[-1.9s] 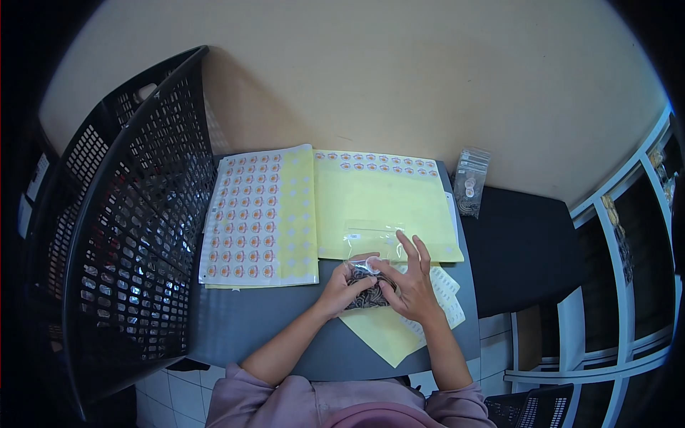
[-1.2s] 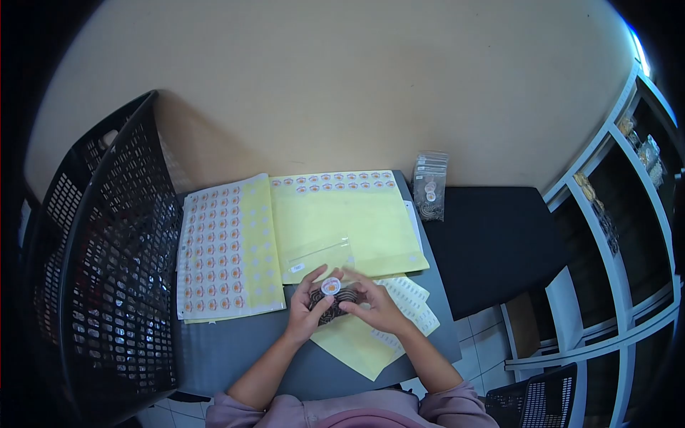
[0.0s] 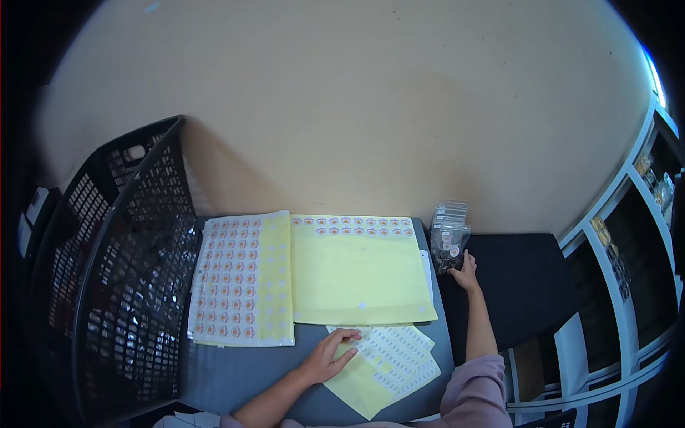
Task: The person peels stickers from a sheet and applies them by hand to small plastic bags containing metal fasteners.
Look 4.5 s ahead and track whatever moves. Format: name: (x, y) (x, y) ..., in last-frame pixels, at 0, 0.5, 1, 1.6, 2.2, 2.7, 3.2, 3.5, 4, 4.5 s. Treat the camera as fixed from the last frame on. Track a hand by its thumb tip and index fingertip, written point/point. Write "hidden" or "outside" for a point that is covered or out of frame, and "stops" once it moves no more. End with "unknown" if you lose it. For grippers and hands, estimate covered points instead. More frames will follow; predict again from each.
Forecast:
clear plastic bag of dark fasteners: hidden hidden (66, 327) (164, 283) (143, 266) hidden (280, 310) (275, 316) (264, 308) (257, 319)
left hand: (354, 350)/(357, 334) (289, 415)/(294, 398) outside outside/(135, 423) outside/(143, 419) outside/(187, 423) (245, 404)/(227, 361) (281, 352)/(278, 325) (242, 325)/(245, 294) (230, 313)/(221, 292)
right hand: (447, 273)/(466, 249) (461, 184)/(472, 161) unknown

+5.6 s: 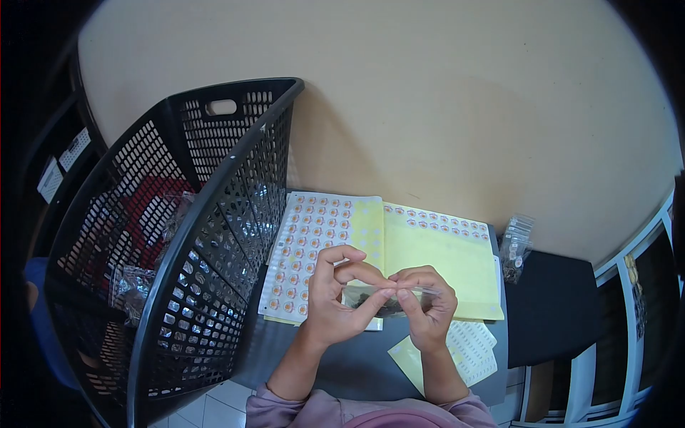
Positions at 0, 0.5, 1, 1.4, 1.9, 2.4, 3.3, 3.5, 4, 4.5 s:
clear plastic bag of dark fasteners: (385, 300) (387, 294) (381, 294) (372, 284) (384, 295) (362, 329) (375, 351) (377, 352) (397, 318) (394, 304)
small white label sticker: hidden hidden hidden hidden hidden hidden (454, 362) (453, 362) (470, 342) (374, 298)
left hand: (390, 291)/(361, 253) (379, 277)/(344, 217) (354, 273)/(330, 212) (343, 269)/(301, 208) (386, 306)/(374, 242) (387, 297)/(410, 312) (403, 323)/(421, 332) (404, 326)/(422, 333) (391, 314)/(395, 294) (379, 310)/(387, 289)
right hand: (396, 290)/(399, 285) (409, 279)/(408, 275) (415, 276)/(405, 273) (408, 280)/(412, 277) (436, 282)/(427, 273) (459, 335)/(462, 323) (448, 368)/(459, 358) (450, 367)/(457, 359) (463, 346)/(466, 345) (380, 304)/(384, 298)

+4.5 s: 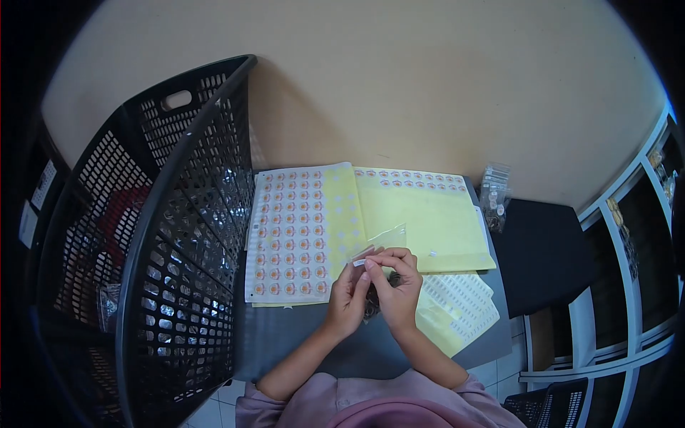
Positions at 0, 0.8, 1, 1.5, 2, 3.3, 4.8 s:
clear plastic bag of dark fasteners: (381, 267) (376, 270) (380, 272) (381, 292) (394, 298) stops
small white label sticker: (360, 262) (357, 266) (364, 267) (360, 264) (386, 272) (379, 266) (379, 266)
left hand: (367, 273)/(371, 250) (369, 278)/(368, 250) (372, 281)/(371, 253) (363, 273)/(365, 254) (398, 282)/(395, 254) (404, 225)/(394, 198) (405, 224)/(395, 198)
right hand: (366, 266)/(370, 259) (363, 264)/(377, 259) (364, 269)/(380, 265) (410, 222)/(415, 226) (399, 190)/(395, 178) (387, 182)/(389, 181) (383, 174)/(386, 177)

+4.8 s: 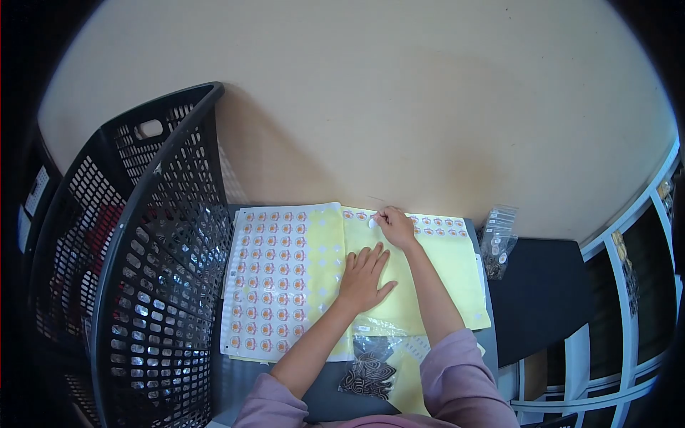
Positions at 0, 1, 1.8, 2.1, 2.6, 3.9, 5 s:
clear plastic bag of dark fasteners: (372, 364) (372, 364) (372, 364) (372, 364) (370, 361) (348, 339) (345, 345)
small white label sticker: (362, 333) (362, 333) (362, 333) (362, 333) (357, 324) (324, 302) (323, 307)
round logo sticker: (374, 223) (373, 217) (398, 222) (420, 329) (406, 363) (345, 353) (343, 358)
left hand: (394, 281)/(386, 252) (395, 283)/(385, 252) (387, 269)/(380, 247) (353, 328)/(335, 320) (366, 378)/(364, 357) (340, 356)/(343, 336) (345, 357)/(342, 338)
right hand: (376, 218)/(379, 221) (377, 212)/(380, 213) (398, 217)/(396, 220) (430, 325)/(424, 328) (415, 358)/(397, 363) (357, 350)/(360, 348) (352, 366)/(345, 351)

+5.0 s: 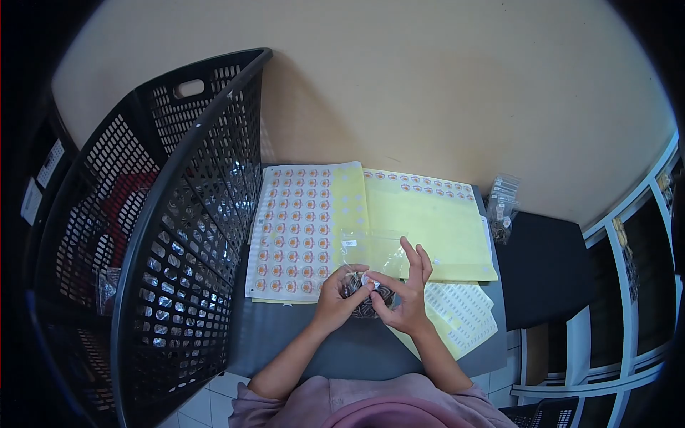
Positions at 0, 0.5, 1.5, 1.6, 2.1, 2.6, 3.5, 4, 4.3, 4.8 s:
clear plastic bag of dark fasteners: (369, 275) (373, 277) (536, 237) (521, 237) (513, 232) (517, 231) hidden hidden hidden hidden
clear plastic bag of dark fasteners: hidden hidden hidden hidden hidden hidden hidden (168, 256) (191, 255) (192, 261)
small white label sticker: (349, 244) (344, 247) (525, 218) hidden hidden hidden hidden hidden hidden hidden
round logo sticker: (370, 280) (382, 280) (548, 242) (532, 242) (525, 234) (529, 234) hidden hidden hidden hidden
left hand: (370, 286)/(366, 270) (369, 285)/(369, 273) (425, 336)/(417, 318) (417, 342)/(410, 327) (440, 346)/(430, 329) (441, 347)/(430, 328) (224, 404)/(218, 395) (192, 412)/(172, 406) (198, 409)/(178, 402) (197, 409)/(177, 400)
right hand: (377, 293)/(372, 274) (379, 286)/(387, 253) (524, 250)/(528, 244) (512, 251)/(515, 245) (502, 247)/(520, 236) (495, 248)/(524, 237) (191, 86)/(169, 64) (168, 195)/(170, 179) (206, 258)/(201, 236) (203, 274)/(202, 226)

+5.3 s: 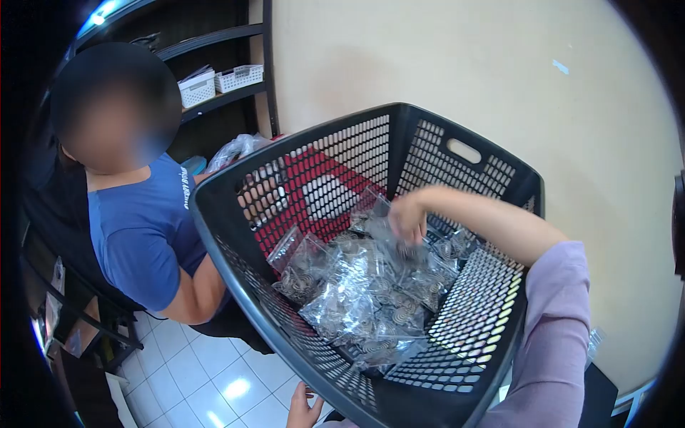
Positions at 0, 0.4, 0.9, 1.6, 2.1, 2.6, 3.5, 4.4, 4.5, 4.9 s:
clear plastic bag of dark fasteners: (400, 242) (628, 221) (552, 366) (562, 361) (564, 359) (571, 358) (567, 357) stops
left hand: (321, 398)/(311, 381) outside/(402, 416) (536, 379)/(536, 361) (550, 369)/(546, 354) (544, 376)/(548, 341) (573, 357)/(581, 337) (571, 354)/(581, 330) (570, 353)/(577, 329) (567, 352)/(576, 326) (563, 346)/(571, 319)
right hand: (408, 243)/(399, 237) (628, 197)/(622, 173) (567, 374)/(570, 365) (577, 359)/(579, 349) (579, 353)/(574, 349) (578, 355)/(578, 351) (572, 356)/(577, 354) (572, 356)/(575, 354) (574, 355)/(576, 353) (577, 352)/(576, 348)

